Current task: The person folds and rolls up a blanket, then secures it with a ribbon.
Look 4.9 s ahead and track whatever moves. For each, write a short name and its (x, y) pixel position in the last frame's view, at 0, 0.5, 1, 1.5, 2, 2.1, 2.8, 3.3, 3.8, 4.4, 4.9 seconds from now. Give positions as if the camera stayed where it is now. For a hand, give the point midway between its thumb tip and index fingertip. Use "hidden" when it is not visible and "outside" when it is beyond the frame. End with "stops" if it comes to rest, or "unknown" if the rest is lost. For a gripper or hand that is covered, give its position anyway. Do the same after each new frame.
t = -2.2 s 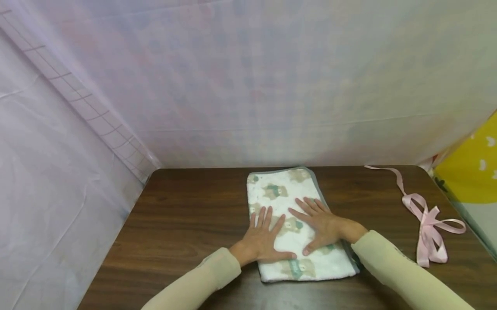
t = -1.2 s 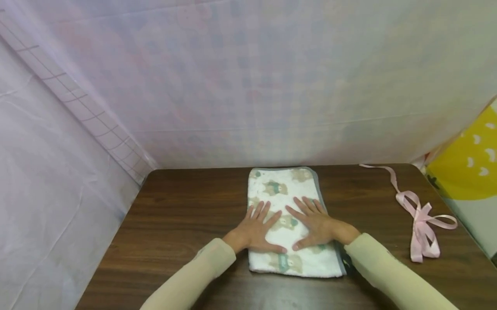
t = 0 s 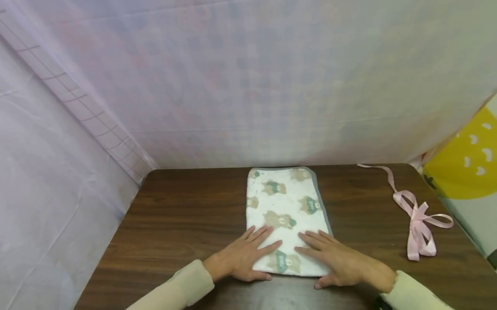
left hand: (283, 255) (283, 257) (285, 256) (286, 244) (279, 250) (279, 249) (275, 254) (271, 238) (266, 220) (259, 212) (259, 214)
right hand: (309, 262) (313, 258) (316, 253) (316, 249) (317, 251) (318, 252) (320, 262) (319, 248) (322, 233) (321, 222) (320, 224)

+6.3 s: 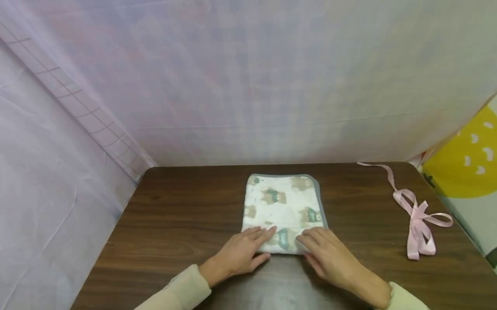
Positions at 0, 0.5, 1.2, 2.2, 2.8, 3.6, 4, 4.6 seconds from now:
left hand: (279, 238) (275, 238) (273, 230) (266, 223) (260, 208) (256, 205) (257, 204) (281, 222)
right hand: (306, 239) (309, 241) (312, 233) (320, 235) (323, 219) (324, 210) (325, 208) (314, 217)

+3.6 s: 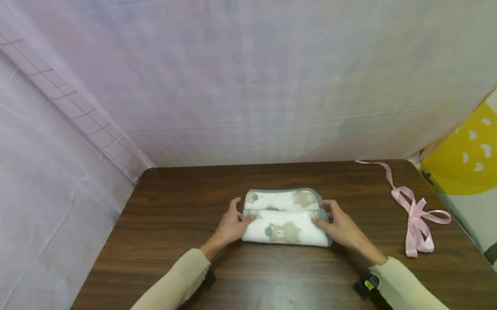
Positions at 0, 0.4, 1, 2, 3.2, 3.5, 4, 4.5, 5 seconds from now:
white bear-print blanket: (286, 218) (285, 217) (284, 218) (284, 216) (284, 217) (284, 222) (287, 235) (285, 222) (285, 221)
left hand: (254, 204) (255, 203) (279, 222) (271, 223) (274, 222) (273, 223) (270, 217) (259, 203) (260, 201)
right hand: (322, 209) (324, 207) (312, 217) (307, 225) (310, 225) (310, 228) (314, 224) (314, 203) (314, 202)

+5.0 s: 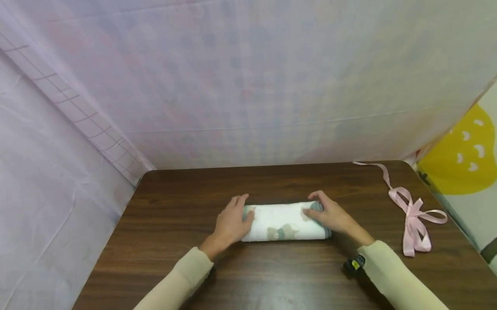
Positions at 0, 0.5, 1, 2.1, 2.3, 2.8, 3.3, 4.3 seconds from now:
white bear-print blanket: (283, 221) (284, 221) (283, 221) (283, 216) (281, 208) (280, 186) (277, 187) hidden
left hand: (259, 202) (282, 211) (282, 211) (276, 214) (275, 205) (274, 184) (271, 185) unknown
right hand: (312, 202) (313, 202) (299, 217) (303, 211) (301, 201) (299, 181) (295, 184) unknown

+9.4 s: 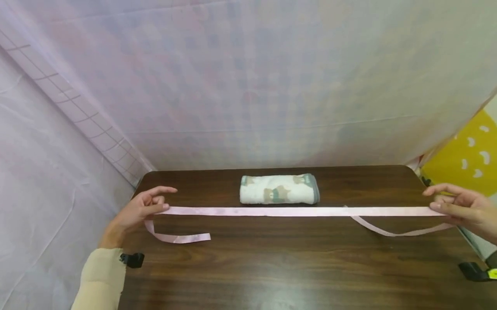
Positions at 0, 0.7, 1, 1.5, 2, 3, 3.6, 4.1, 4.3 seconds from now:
pink satin ribbon: (304, 211) (299, 214) (298, 218) (294, 222) stops
left hand: (182, 198) (157, 203) (154, 205) (157, 210) (158, 217) (170, 202) (218, 189) (256, 186) (267, 185)
right hand: (432, 200) (462, 196) (452, 205) (430, 214) (426, 214) (408, 205) (358, 196) (323, 190) (312, 190)

